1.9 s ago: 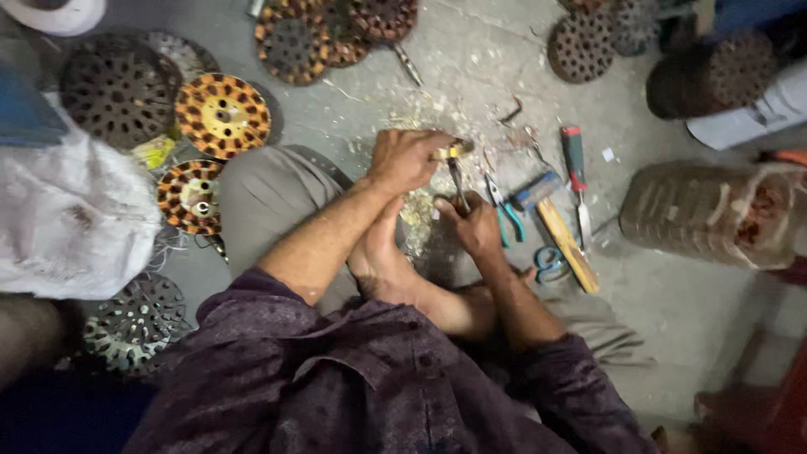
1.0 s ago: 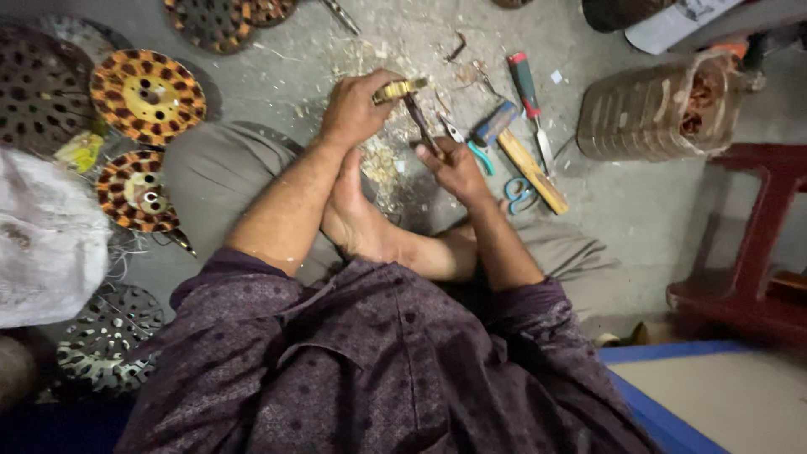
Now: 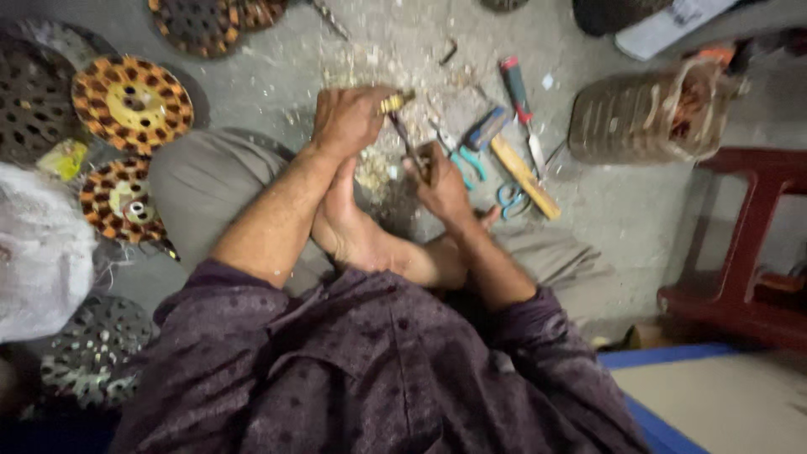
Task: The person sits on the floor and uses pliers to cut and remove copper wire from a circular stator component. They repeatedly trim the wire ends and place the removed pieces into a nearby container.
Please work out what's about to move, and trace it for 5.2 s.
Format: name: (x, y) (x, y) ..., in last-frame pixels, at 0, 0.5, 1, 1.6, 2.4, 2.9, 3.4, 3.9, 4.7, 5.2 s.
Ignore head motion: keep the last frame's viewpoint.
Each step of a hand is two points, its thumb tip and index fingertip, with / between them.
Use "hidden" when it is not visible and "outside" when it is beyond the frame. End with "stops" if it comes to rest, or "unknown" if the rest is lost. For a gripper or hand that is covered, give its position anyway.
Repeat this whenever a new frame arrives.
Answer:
right hand: (405, 164)/(417, 151) (394, 165)/(408, 170) (399, 155)/(418, 164) (414, 174)/(411, 163) (410, 162)/(415, 151) (390, 168)/(408, 172) (395, 147)/(417, 149) (411, 167)/(406, 151) (402, 164)/(416, 156) (390, 158)/(407, 165)

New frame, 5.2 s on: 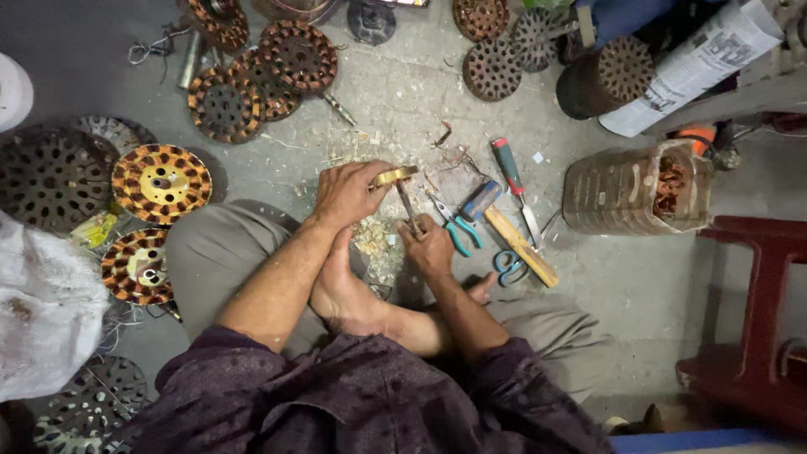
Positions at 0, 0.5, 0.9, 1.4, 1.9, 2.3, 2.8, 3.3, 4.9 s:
small copper-wound stator: (392, 177) (392, 169) (396, 169) (397, 172) (391, 176) (392, 169) (392, 163) (361, 150) (413, 162)
yellow-handled pliers: (410, 213) (414, 212) (413, 214) (415, 210) (407, 214) (416, 211) (414, 214) (407, 257) (407, 257)
teal-handled pliers: (454, 223) (454, 223) (454, 223) (454, 223) (454, 223) (454, 223) (454, 223) (454, 222) (429, 233)
left hand: (386, 188)/(390, 167) (391, 180)/(392, 158) (392, 180)/(395, 159) (390, 180)/(396, 162) (385, 184)/(390, 166) (388, 180)/(389, 159) (388, 174)/(390, 150) (362, 145)/(346, 128) (416, 154)/(411, 153)
right hand: (395, 224)/(412, 230) (410, 227)/(411, 227) (414, 240)/(410, 223) (414, 229)/(418, 213) (395, 227)/(411, 230) (406, 220)/(426, 226) (416, 239)/(413, 223) (431, 249)/(440, 240) outside

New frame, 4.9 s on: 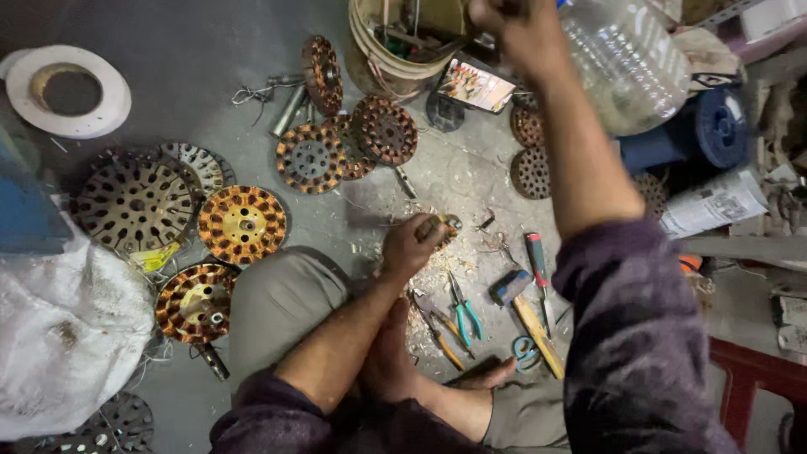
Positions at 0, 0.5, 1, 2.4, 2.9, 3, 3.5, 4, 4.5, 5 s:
small copper-wound stator: (439, 230) (463, 271) (436, 243) (419, 245) (421, 254) (422, 256) (414, 250) (413, 255) (411, 251) (415, 262)
long red-handled screwdriver: hidden hidden hidden (502, 289) (506, 272) (509, 269) (507, 275) (511, 265) stops
left hand: (446, 225)/(437, 220) (478, 277)/(469, 261) (440, 231)/(433, 229) (442, 228)/(430, 222) (443, 254)/(429, 241) (443, 253)/(429, 241) (433, 238)/(422, 231) (432, 243)/(422, 237) (430, 242)/(418, 235) (434, 258)/(424, 247)
right hand: (473, 13)/(488, 15) (441, 48)/(437, 21) unknown

